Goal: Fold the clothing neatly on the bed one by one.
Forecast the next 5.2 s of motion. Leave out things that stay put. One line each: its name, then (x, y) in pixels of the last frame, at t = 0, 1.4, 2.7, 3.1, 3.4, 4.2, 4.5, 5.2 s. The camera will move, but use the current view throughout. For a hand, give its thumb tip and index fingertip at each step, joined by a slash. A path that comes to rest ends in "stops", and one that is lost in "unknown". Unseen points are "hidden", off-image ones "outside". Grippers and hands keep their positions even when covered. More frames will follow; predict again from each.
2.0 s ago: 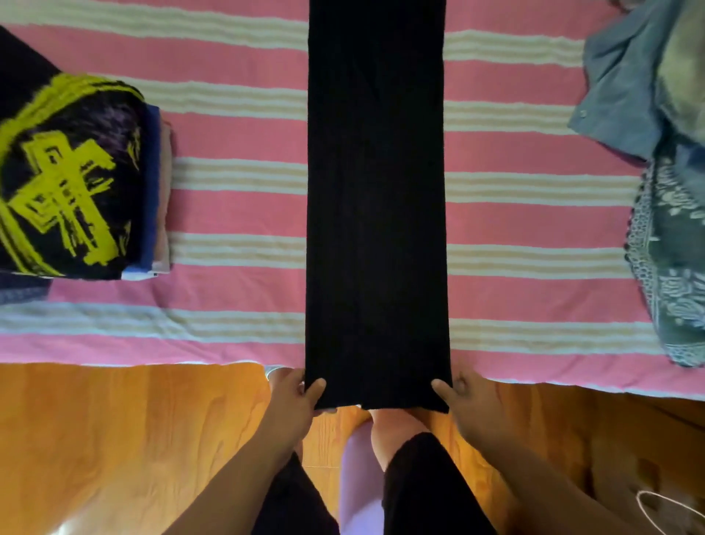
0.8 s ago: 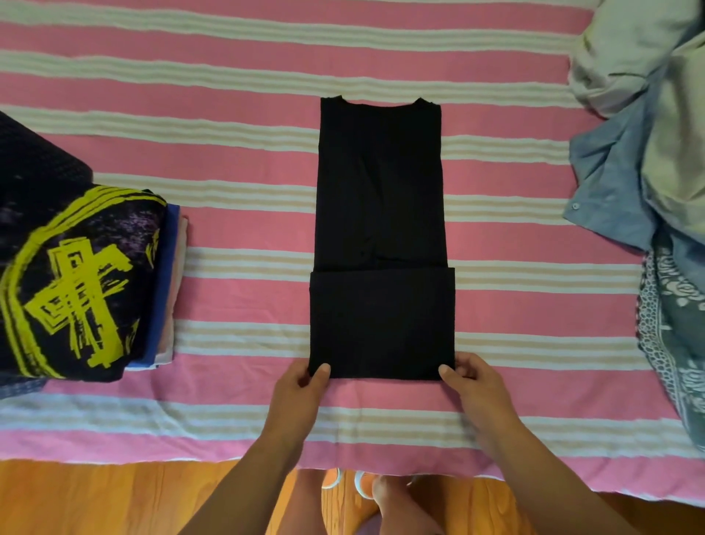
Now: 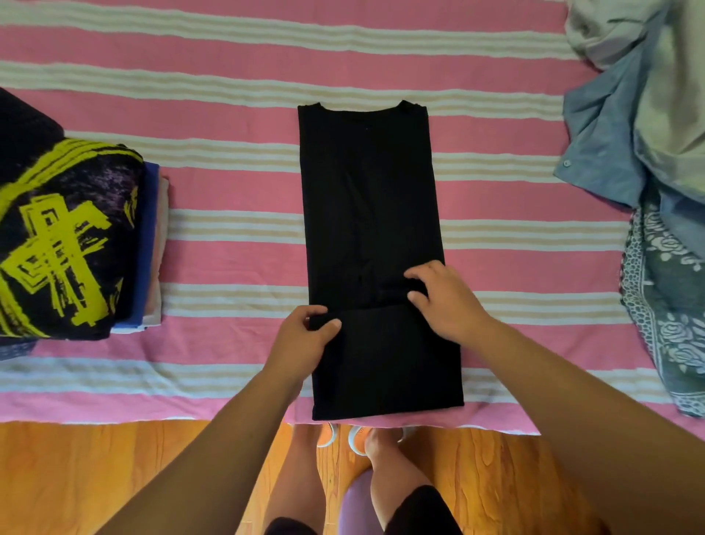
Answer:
black T-shirt: (377, 263) (379, 290) (378, 309) (377, 302) (377, 303) (379, 318) (378, 302) (382, 313)
left hand: (336, 316)/(328, 307) outside/(442, 498) outside outside outside outside outside outside
right hand: (408, 293)/(404, 272) (373, 391)/(397, 330) (436, 478)/(430, 456) (422, 465)/(421, 391) (457, 437)/(462, 404) (501, 410)/(489, 400) outside/(379, 532) outside

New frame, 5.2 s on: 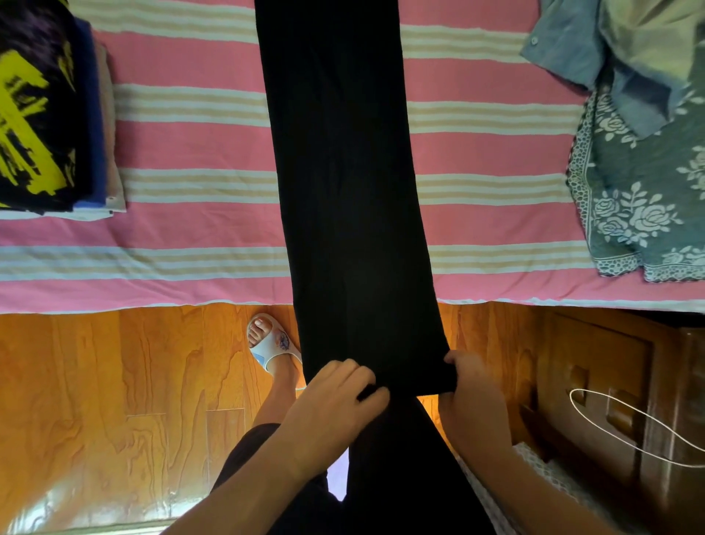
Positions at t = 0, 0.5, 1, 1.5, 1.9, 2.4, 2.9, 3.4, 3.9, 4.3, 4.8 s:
black T-shirt: (350, 188) (347, 144) (347, 141) (344, 148) (342, 134) (346, 164) (348, 185) (350, 192) (351, 191) (348, 188) (352, 154)
left hand: (367, 424)/(387, 393) (368, 314)/(374, 306) (299, 217)/(297, 229) (292, 207)/(277, 185) outside (280, 153)/(286, 131) (313, 88)/(309, 61) (283, 79)/(279, 66) (343, 142)/(348, 107) (306, 250)/(306, 262) (276, 182)/(272, 184)
right hand: (434, 379)/(441, 363) (417, 326)/(412, 312) (406, 223)/(409, 214) (408, 199)/(420, 184) (368, 1)/outside (405, 155)/(392, 130) (367, 85)/(376, 57) (398, 78)/(392, 75) (359, 132)/(363, 97) (396, 249)/(407, 254) (450, 160)/(440, 174)

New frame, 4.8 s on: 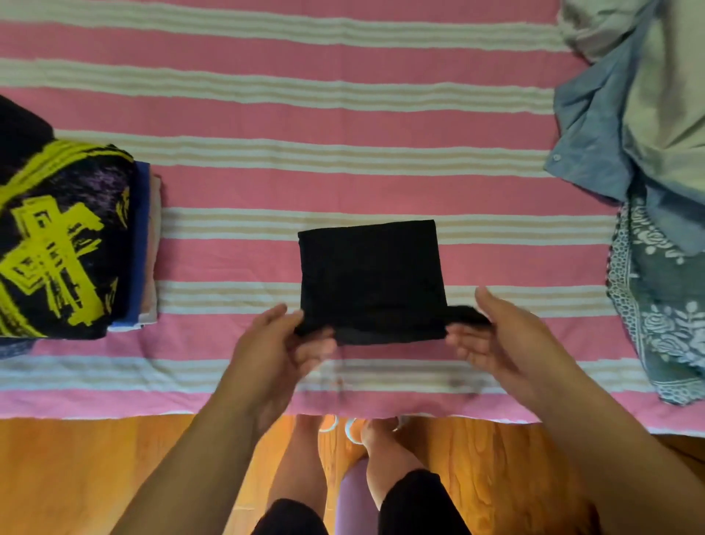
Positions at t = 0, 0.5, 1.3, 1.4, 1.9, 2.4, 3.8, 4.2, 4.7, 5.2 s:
black T-shirt: (373, 285) (369, 282) (369, 273) (377, 275) (374, 271) (51, 246) hidden (60, 211) stops
left hand: (296, 315)/(294, 309) (334, 261)/(315, 232) (373, 265)/(373, 234) (365, 262)/(365, 231) (305, 244)/(309, 252) outside outside outside outside unknown
right hand: (475, 295)/(466, 302) (396, 257)/(402, 222) (378, 274)/(376, 242) (421, 249)/(431, 221) (399, 255)/(402, 261) outside/(1, 133) outside outside outside unknown

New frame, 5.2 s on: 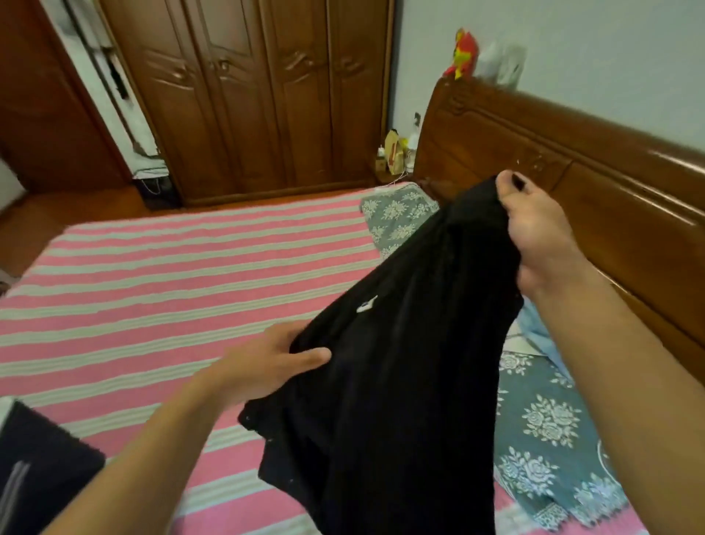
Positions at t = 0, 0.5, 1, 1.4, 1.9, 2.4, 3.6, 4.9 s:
black button-up shirt: (408, 386) (257, 395) (350, 404) (333, 411) (266, 486) outside outside outside
left hand: (337, 354)/(343, 349) (117, 285)/(109, 304) (207, 290)/(247, 251) (242, 310)/(252, 287) (221, 374)/(234, 372) (188, 406)/(205, 428) (176, 488)/(197, 513) (341, 416)/(349, 438)
right hand: (498, 174)/(479, 184) (452, 119)/(451, 155) (368, 247)/(323, 237) (356, 284)/(357, 282) (306, 333)/(293, 343) (204, 420)/(183, 435) (209, 474)/(184, 488) (355, 426)/(346, 425)

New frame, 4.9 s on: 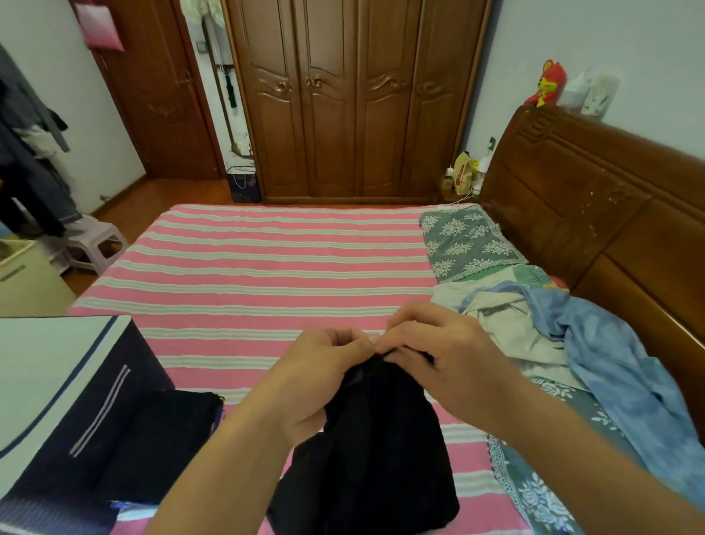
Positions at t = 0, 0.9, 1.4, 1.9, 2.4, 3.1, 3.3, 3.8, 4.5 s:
black button-up shirt: (374, 454) (454, 441) (452, 439) (457, 444) (464, 475) (462, 484) (459, 477) (432, 468) (422, 454)
left hand: (376, 339)/(379, 356) (440, 342)/(450, 343) (447, 352)/(454, 349) (453, 346)/(458, 355) (459, 383)/(460, 393) (460, 411)/(449, 391) (449, 401)/(462, 393) (421, 366)/(434, 365) (405, 364)/(418, 367)
right hand: (386, 343)/(379, 342) (447, 340)/(448, 330) (457, 348)/(448, 337) (456, 355)/(449, 355) (460, 385)/(468, 379) (455, 372)/(413, 384) (450, 347)/(448, 340) (434, 397)/(431, 367) (450, 385)/(433, 360)

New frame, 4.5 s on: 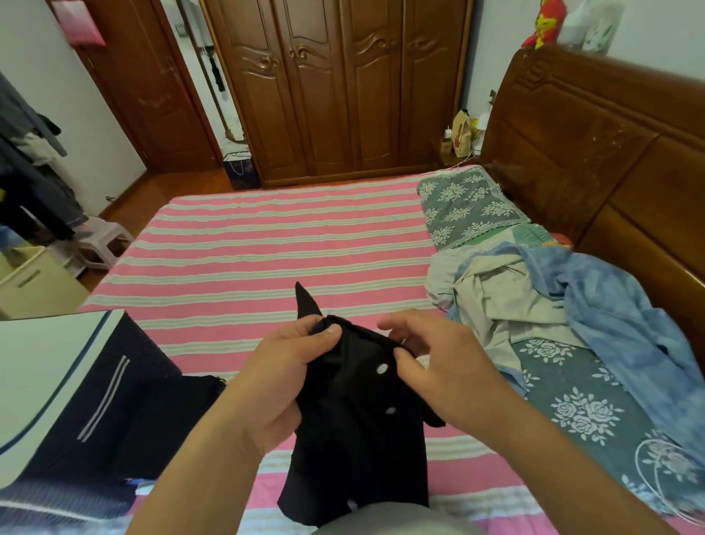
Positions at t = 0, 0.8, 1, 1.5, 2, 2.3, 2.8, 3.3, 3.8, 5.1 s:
black button-up shirt: (359, 421) (363, 414) (362, 418) (360, 411) (362, 414) (360, 419) (363, 425) (347, 414) (379, 447) (367, 448)
left hand: (341, 334)/(357, 335) (334, 327)/(353, 338) (329, 333)/(351, 343) (328, 334)/(344, 341) (325, 333)/(344, 343) (325, 333)/(345, 340) (363, 359)/(369, 345) (314, 318)/(299, 301) (366, 374)/(368, 370) (357, 377)/(369, 374)
right hand: (395, 352)/(375, 328) (408, 348)/(403, 325) (395, 347)/(396, 329) (408, 330)/(395, 333) (396, 338)/(394, 353) (373, 360)/(373, 353) (378, 350)/(374, 341) (382, 352)/(377, 351) (370, 375)/(373, 364) (367, 370)/(360, 367)

